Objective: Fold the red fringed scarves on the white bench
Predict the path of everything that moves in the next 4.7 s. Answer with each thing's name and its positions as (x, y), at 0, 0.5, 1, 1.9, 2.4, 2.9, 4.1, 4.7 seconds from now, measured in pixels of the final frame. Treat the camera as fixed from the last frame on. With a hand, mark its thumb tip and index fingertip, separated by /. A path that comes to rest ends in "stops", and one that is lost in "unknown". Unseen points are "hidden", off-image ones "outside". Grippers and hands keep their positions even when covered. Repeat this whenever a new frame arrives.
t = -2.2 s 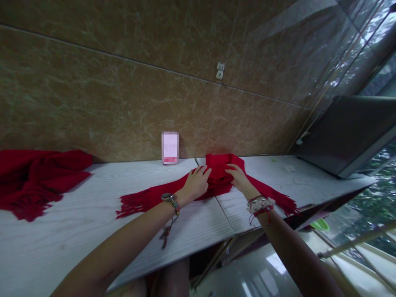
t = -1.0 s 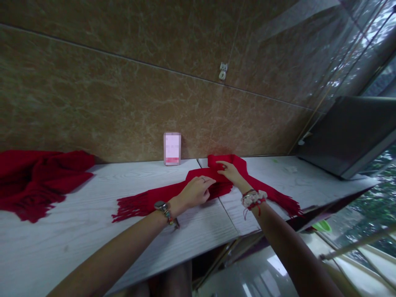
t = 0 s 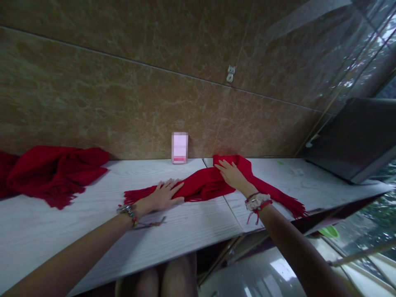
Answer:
red fringed scarf: (195, 186) (187, 187) (190, 185) (198, 173) (214, 181) (221, 180) (216, 182) (217, 182)
left hand: (183, 198)/(184, 183) (176, 191)/(177, 181) (157, 193)/(155, 192) (195, 137)/(194, 143) (209, 179)/(203, 161) (210, 182)/(209, 167) (205, 171)/(207, 161) (206, 185)/(213, 175)
right hand: (219, 174)/(213, 167) (203, 182)/(201, 171) (169, 203)/(167, 198) (205, 152)/(200, 146) (231, 169)/(233, 167) (241, 173)/(239, 170) (224, 172)/(215, 169) (233, 173)/(223, 170)

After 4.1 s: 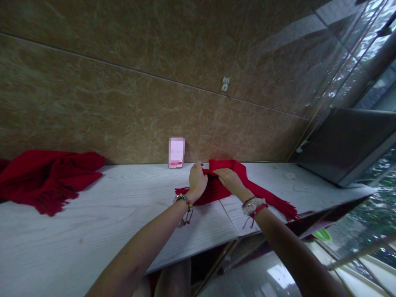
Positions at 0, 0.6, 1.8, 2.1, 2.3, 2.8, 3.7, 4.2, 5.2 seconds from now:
red fringed scarf: (212, 186) (213, 186) (194, 190) (153, 185) (148, 182) (144, 182) (141, 194) (143, 191) (143, 176)
left hand: (201, 175)/(203, 165) (202, 189)/(209, 180) (188, 201)/(194, 182) (140, 197)/(149, 179) (136, 196)/(141, 176) (131, 201)/(140, 178) (125, 206)/(139, 184) (129, 192)/(133, 169) (118, 182)/(114, 163)
right hand: (219, 176)/(211, 173) (229, 177)/(218, 174) (200, 182)/(196, 176) (165, 186)/(165, 174) (161, 185)/(162, 172) (159, 187)/(162, 169) (165, 185)/(165, 171) (164, 184)/(170, 173) (171, 188)/(173, 183)

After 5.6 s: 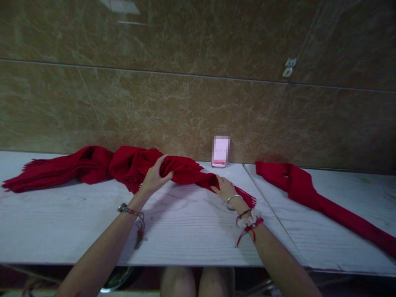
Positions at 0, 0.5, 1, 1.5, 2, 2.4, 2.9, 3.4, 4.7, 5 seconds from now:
red fringed scarf: (191, 172) (195, 190) (194, 185) (190, 189) (192, 189) (194, 188) (197, 187) (189, 188) (174, 197) (167, 196)
left hand: (173, 171)/(168, 155) (186, 193)/(187, 169) (167, 182)/(183, 169) (160, 191)/(174, 180) (166, 190)/(175, 175) (159, 196)/(171, 182) (180, 193)/(185, 185) (164, 194)/(171, 185) (125, 199)/(132, 188) (153, 201)/(160, 189)
right hand: (213, 185)/(216, 174) (234, 189)/(227, 183) (224, 192)/(223, 183) (213, 194)/(211, 184) (214, 196)/(213, 184) (216, 195)/(214, 183) (217, 190)/(215, 181) (217, 190)/(216, 181) (217, 196)/(215, 184) (180, 203)/(178, 190)

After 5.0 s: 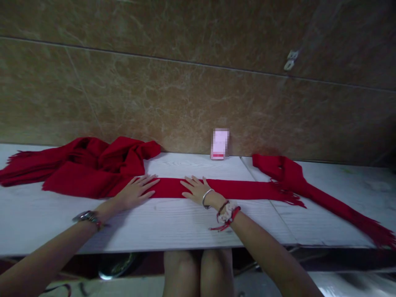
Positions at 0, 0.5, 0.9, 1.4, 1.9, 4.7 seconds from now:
red fringed scarf: (168, 187) (180, 186) (195, 186) (198, 188) (205, 189) (184, 187)
red fringed scarf: (309, 191) (309, 191) (309, 191) (309, 191) (327, 187) (265, 162)
left hand: (156, 191)/(161, 180) (148, 189)/(154, 181) (178, 183)/(180, 178) (222, 188)/(223, 179) (278, 174)/(274, 166) (234, 192)/(236, 183)

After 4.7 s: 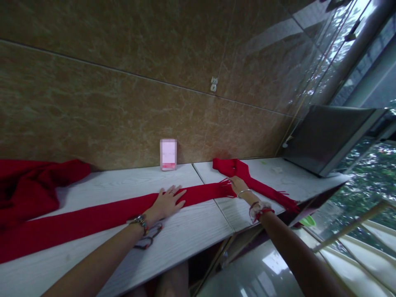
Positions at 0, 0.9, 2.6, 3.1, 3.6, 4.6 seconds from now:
red fringed scarf: (127, 211) (123, 212) (133, 210) (122, 211) (136, 207) (121, 214)
left hand: (184, 201)/(186, 191) (183, 201)/(185, 192) outside outside outside outside
right hand: (224, 180)/(226, 179) (219, 192)/(215, 186) outside outside (24, 203)/(33, 191) (96, 211)/(88, 218)

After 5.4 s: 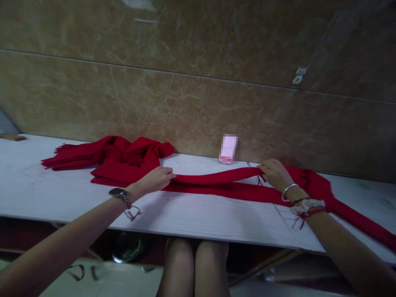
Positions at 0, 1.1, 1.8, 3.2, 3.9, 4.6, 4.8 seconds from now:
red fringed scarf: (189, 183) (196, 184) (198, 184) (197, 187) (196, 187) (199, 187) (195, 188)
left hand: (168, 180)/(174, 180) (183, 178)/(195, 176) (200, 193)/(200, 186) (261, 202)/(263, 195) stops
right hand: (262, 172)/(255, 171) (286, 189)/(273, 184) (290, 199)/(275, 191) (290, 195)/(284, 194) (291, 193)/(283, 192) (296, 189)/(288, 185) (289, 193)/(280, 191)

